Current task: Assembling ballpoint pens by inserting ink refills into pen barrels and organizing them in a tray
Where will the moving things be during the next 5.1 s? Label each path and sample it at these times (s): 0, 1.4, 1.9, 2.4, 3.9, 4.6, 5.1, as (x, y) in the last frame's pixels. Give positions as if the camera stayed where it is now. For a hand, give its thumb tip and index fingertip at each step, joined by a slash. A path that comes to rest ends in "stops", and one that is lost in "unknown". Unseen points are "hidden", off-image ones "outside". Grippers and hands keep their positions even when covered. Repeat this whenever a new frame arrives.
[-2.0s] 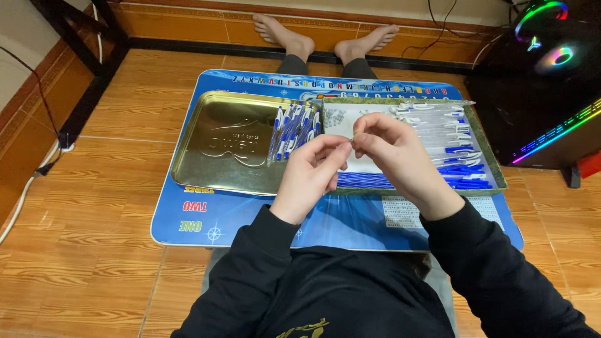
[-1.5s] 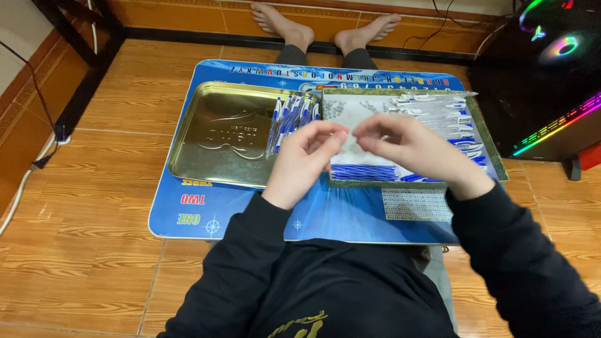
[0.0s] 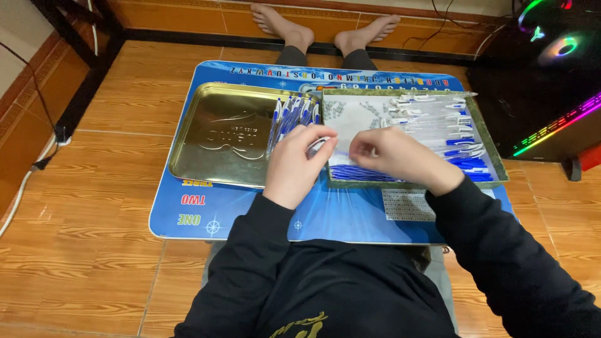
clear pen barrel with white clip: (318, 144) (337, 149) (338, 149) (335, 150) (345, 156) (340, 153) (326, 145)
thin blue ink refill: (362, 169) hidden (401, 134) (398, 136) hidden hidden hidden
blue pen plunger: hidden hidden hidden hidden (457, 165) (387, 126) (356, 114)
left hand: (333, 143)/(337, 135) (357, 146)/(358, 143) (355, 144)/(359, 142) (354, 145)/(358, 144) (367, 152)/(368, 151) (368, 143)/(372, 141) (343, 137)/(350, 132)
right hand: (353, 159)/(354, 157) (378, 178)/(357, 164) unknown

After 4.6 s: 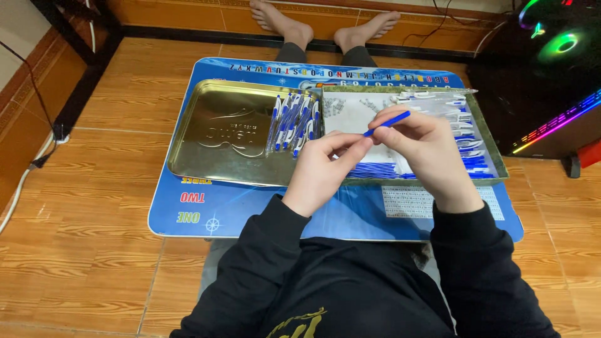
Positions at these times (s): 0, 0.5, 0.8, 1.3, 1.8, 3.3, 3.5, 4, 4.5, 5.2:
clear pen barrel with white clip: (340, 150) (326, 143) (326, 146) (325, 146) (341, 154) (244, 105) (247, 112) (234, 103) (257, 120) (273, 119)
blue pen plunger: (387, 123) (356, 111) (359, 117) (361, 119) (382, 132) hidden hidden hidden hidden hidden
left hand: (368, 140)/(372, 138) (343, 134)/(350, 129) (345, 135)/(352, 130) (349, 133)/(356, 127) (363, 148)/(370, 145) (249, 110)/(243, 96) (247, 120)/(246, 105) (247, 103)/(247, 92) (249, 128)/(246, 127) (265, 124)/(264, 125)
right hand: (375, 130)/(371, 125) (425, 101)/(420, 87) (565, 41)/(567, 29) unknown

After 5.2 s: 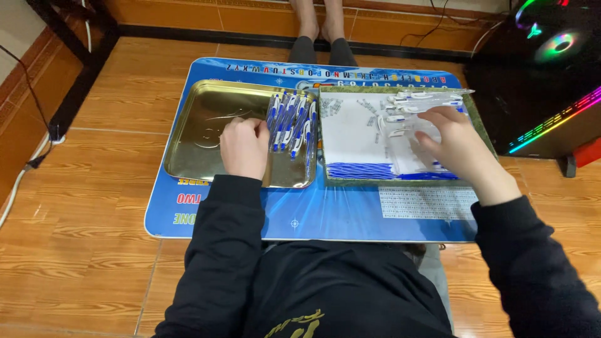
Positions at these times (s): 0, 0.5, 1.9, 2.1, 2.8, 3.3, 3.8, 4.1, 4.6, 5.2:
clear pen barrel with white clip: hidden hidden (309, 145) (315, 149) (311, 156) (321, 143) (320, 140) (318, 144) (315, 143) (314, 147)
thin blue ink refill: hidden hidden hidden hidden hidden hidden hidden hidden (360, 171) (365, 152)
left hand: (263, 125)/(261, 126) (271, 121)/(268, 126) (299, 118)/(313, 132) (304, 119)/(318, 136) (311, 122)/(325, 143) (341, 132)/(352, 131) (338, 130)/(347, 123) (338, 133)/(348, 129) (334, 135)/(342, 129) (328, 138)/(335, 135)
right hand: (416, 133)/(417, 118) (421, 140)/(424, 133) (336, 123)/(335, 119) (331, 118)/(337, 120) (327, 109)/(332, 108) (345, 123)/(342, 113) (348, 127)/(343, 121) (343, 126)/(331, 118) (341, 173)/(344, 166) (348, 146)/(338, 141)

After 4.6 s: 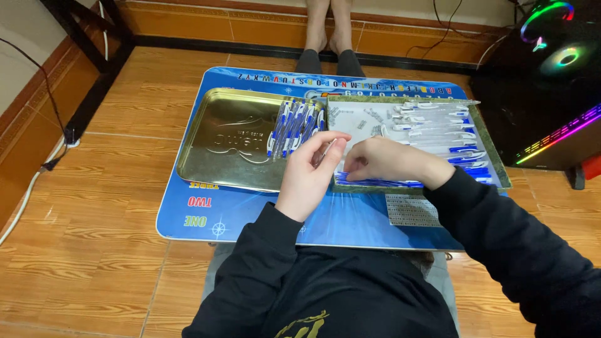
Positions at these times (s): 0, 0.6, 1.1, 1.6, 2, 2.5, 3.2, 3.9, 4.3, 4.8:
clear pen barrel with white clip: (324, 150) (322, 154) (326, 158) (331, 159) (332, 158) (326, 154) (330, 155) (333, 157) (335, 159) (341, 163)
thin blue ink refill: (366, 178) (372, 160) (377, 159) (369, 135) (385, 116) hidden hidden hidden hidden hidden
blue pen plunger: hidden hidden hidden hidden hidden hidden hidden (422, 182) (422, 179) (413, 146)
left hand: (342, 143)/(351, 136) (336, 146)/(343, 143) (345, 152)/(346, 152) (346, 153)/(352, 152) (351, 155)/(354, 153) (344, 149)/(349, 145) (348, 150)/(352, 148) (354, 149)/(358, 149) (355, 152)/(358, 152) (366, 156)/(370, 156)
right hand: (348, 180)/(351, 173) (356, 154)/(346, 149) (361, 158)/(352, 160) (380, 110)/(375, 93) (409, 88)/(412, 86) (398, 166)/(388, 155) (450, 180)/(455, 180) (436, 185)/(434, 187) (435, 184)/(442, 187) (407, 164)/(406, 159)

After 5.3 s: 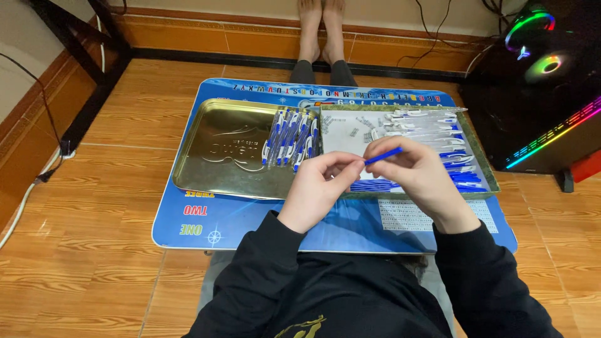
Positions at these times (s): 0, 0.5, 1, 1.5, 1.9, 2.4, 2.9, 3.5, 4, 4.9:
clear pen barrel with white clip: (338, 171) (337, 173) (307, 159) (274, 122) (208, 102) (239, 121) (260, 126) (270, 128) (272, 123) (274, 125)
left hand: (359, 164)/(364, 161) (360, 165)/(365, 162) (326, 143)/(337, 131) (278, 117)/(275, 102) (198, 86)/(216, 87) (237, 127)/(236, 122) (260, 130)/(259, 126) (266, 128)/(268, 127) (266, 127)/(270, 124) (281, 128)/(284, 126)
right hand: (374, 163)/(374, 153) (372, 156)/(376, 139) (397, 141)/(382, 132) (388, 148)/(376, 150) (382, 150)/(372, 155) (380, 151)/(372, 157) (373, 154)/(368, 159) (405, 150)/(400, 142) (412, 158)/(410, 144) (411, 156)/(415, 149)

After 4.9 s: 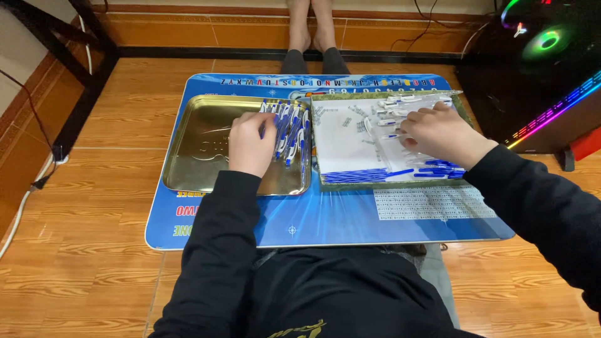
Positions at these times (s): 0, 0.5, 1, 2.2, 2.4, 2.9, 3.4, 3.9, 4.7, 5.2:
clear pen barrel with white clip: (262, 117) (253, 128) stops
clear pen barrel with white clip: (413, 133) (382, 112) (314, 103) (307, 122) (312, 142) (316, 137) (317, 139) (303, 136) (324, 151) (338, 158)
thin blue ink refill: hidden hidden hidden hidden hidden hidden hidden (352, 173) (373, 153) (376, 156)
small metal spring: hidden hidden hidden (350, 108) (347, 104) (339, 121) hidden hidden hidden hidden
left hand: (270, 120)/(274, 118) (340, 136)/(342, 118) (308, 129)/(308, 101) (314, 120)/(328, 135) (330, 128)/(339, 130) (333, 129)/(342, 127) (333, 128)/(344, 127) (318, 124)/(331, 120) (343, 148)/(344, 146) (353, 158)/(355, 154)
right hand: (407, 142)/(411, 134) (367, 110)/(366, 102) (344, 139)/(352, 126) (357, 107)/(350, 100) (350, 100)/(346, 92) (344, 121)/(341, 115) (343, 116)/(334, 118) (342, 174)/(341, 170) (363, 151)/(357, 150) (366, 152)/(366, 159)

